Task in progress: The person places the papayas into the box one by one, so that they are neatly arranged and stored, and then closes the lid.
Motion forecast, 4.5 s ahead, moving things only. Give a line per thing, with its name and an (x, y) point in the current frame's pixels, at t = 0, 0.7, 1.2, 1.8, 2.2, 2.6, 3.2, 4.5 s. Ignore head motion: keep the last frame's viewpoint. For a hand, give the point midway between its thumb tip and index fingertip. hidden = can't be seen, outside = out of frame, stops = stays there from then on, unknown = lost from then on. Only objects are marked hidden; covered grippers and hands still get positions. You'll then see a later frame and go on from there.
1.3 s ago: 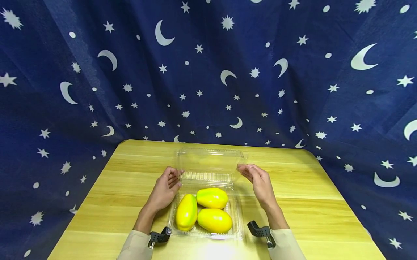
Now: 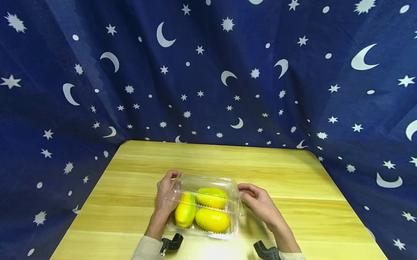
left hand: (183, 179) (173, 191) (174, 206) (177, 214) (177, 214) (179, 220) (181, 225) (182, 227)
right hand: (244, 192) (244, 195) (243, 196) (245, 205) (247, 232) (250, 235) (249, 240) (247, 230)

